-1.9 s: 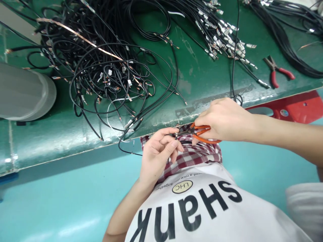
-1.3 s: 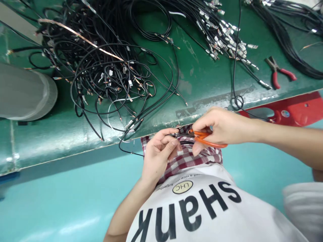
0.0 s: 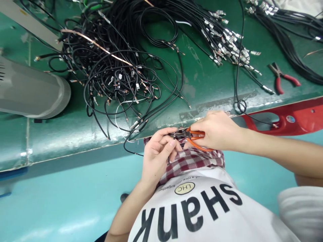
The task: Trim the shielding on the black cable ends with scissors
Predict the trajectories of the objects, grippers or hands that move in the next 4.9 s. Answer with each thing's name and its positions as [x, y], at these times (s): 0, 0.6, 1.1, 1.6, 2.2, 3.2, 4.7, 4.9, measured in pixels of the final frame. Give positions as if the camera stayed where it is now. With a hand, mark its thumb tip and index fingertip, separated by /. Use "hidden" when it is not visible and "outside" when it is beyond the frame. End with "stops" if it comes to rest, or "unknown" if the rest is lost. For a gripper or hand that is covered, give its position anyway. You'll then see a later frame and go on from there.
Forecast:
orange-handled scissors: [191, 136] [221, 89] [219, 83] [223, 84] stops
black cable with stripped ends: [171, 136] [152, 132] [153, 134] [165, 131] [167, 131] [166, 133] [164, 136] [163, 136]
left hand: [175, 141]/[175, 131] [153, 133]/[153, 129] [156, 136]/[154, 132] [165, 136]/[163, 130] [166, 131]/[165, 131] [166, 132]/[164, 132] [166, 134]/[165, 135] [164, 132]/[163, 134]
right hand: [190, 137]/[201, 136] [217, 89]/[224, 88] [215, 85]/[213, 82] [169, 131]/[171, 132] [168, 132]/[173, 134] [169, 132]/[171, 133] [175, 137]/[182, 130] [173, 143]/[173, 144]

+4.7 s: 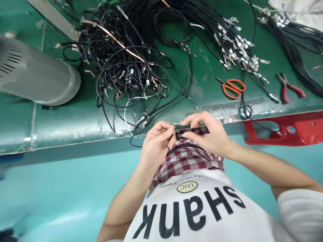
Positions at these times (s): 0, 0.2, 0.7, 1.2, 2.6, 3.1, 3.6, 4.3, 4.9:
black cable with stripped ends: [172, 133] [172, 133] [174, 134] [176, 127] [281, 125] [314, 111] [293, 103] [276, 97] [290, 92]
black cable with stripped ends: [246, 111] [246, 111] [246, 111] [246, 111] [246, 111] [246, 111] [246, 111] [245, 114] [264, 109]
left hand: [174, 131]/[172, 132] [172, 129]/[171, 132] [174, 133]/[172, 133] [176, 131]/[178, 130] [259, 61]/[257, 73] outside outside [258, 116]/[262, 118] [272, 108]/[280, 107]
right hand: [183, 135]/[190, 129] [182, 141]/[181, 142] [183, 132]/[185, 138] [192, 114]/[196, 110] unknown

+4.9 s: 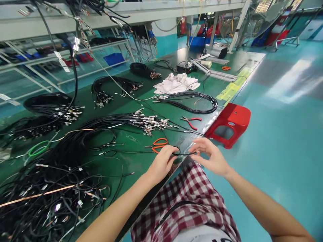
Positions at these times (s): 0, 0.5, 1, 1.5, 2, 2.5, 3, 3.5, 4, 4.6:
black cable with stripped ends: [179, 153] [176, 153] [172, 152] [169, 149] [168, 146] [160, 149] [170, 163] [167, 170] [172, 173] [171, 171]
left hand: [176, 157]/[179, 153] [171, 156]/[175, 154] [167, 154]/[167, 153] [168, 154]/[169, 152] [160, 156]/[164, 152] [160, 153]/[165, 151] [170, 174]/[171, 177] [168, 176]/[168, 168] [167, 181]/[170, 179] [170, 177]/[170, 177]
right hand: [194, 157]/[193, 145] [187, 152]/[190, 151] [183, 150]/[188, 149] [170, 154]/[172, 150] [174, 148]/[176, 147] [171, 154]/[170, 152] [168, 157]/[170, 156] [168, 175]/[169, 172] [174, 173]/[175, 175] [171, 176]/[173, 177]

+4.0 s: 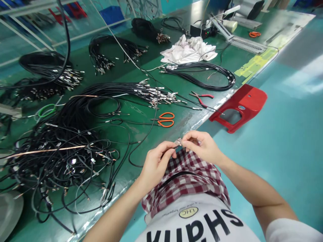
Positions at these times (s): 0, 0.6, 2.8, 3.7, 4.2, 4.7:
red-handled pliers: [201, 98] [201, 98] [213, 83] [202, 154] [203, 157] [204, 161]
black cable with stripped ends: [178, 145] [177, 143] [179, 142] [175, 155] [176, 156] [177, 162]
left hand: [174, 150]/[177, 149] [178, 147]/[177, 147] [183, 144]/[176, 140] [177, 157]/[176, 159] [178, 160]/[178, 159] [179, 164]/[179, 163]
right hand: [182, 144]/[182, 146] [179, 146]/[180, 148] [215, 88]/[214, 87] [206, 158]/[198, 153] [207, 161]/[199, 156] [209, 166]/[203, 166]

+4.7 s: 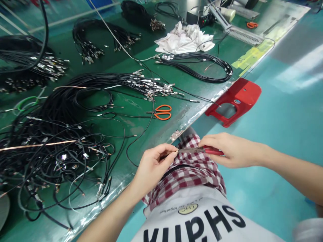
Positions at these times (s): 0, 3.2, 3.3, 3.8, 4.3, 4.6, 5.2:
red-handled pliers: [203, 151] [176, 159] [179, 158] [174, 164] [173, 165] [173, 170] [179, 176]
black cable with stripped ends: [176, 152] [133, 175] [138, 170] [144, 171] [145, 173] [148, 178] [152, 185]
left hand: [178, 154]/[178, 154] [129, 176]/[139, 171] [136, 173]/[143, 168] [144, 174]/[149, 170] [145, 176]/[150, 173] [147, 180]/[152, 180] [151, 188]/[155, 190]
right hand: [208, 155]/[202, 155] [180, 167]/[172, 161] [181, 166]/[177, 160] [174, 168]/[169, 162] [173, 173]/[172, 168] [173, 178]/[177, 178] [180, 185]/[190, 186]

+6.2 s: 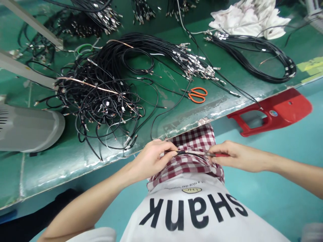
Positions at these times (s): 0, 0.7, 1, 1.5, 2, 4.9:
red-handled pliers: [210, 155] [213, 150] [212, 156] [212, 154] [211, 147] hidden
black cable with stripped ends: [179, 152] [172, 144] [185, 152] [177, 151] [187, 142] hidden
left hand: [175, 153]/[177, 154] [170, 149]/[174, 143] [185, 154]/[187, 154] [172, 152]/[175, 152] [185, 144]/[188, 143] unknown
right hand: [210, 160]/[220, 165] [210, 156]/[220, 161] [212, 161]/[221, 167] [214, 160]/[222, 166] [210, 152]/[216, 157] unknown

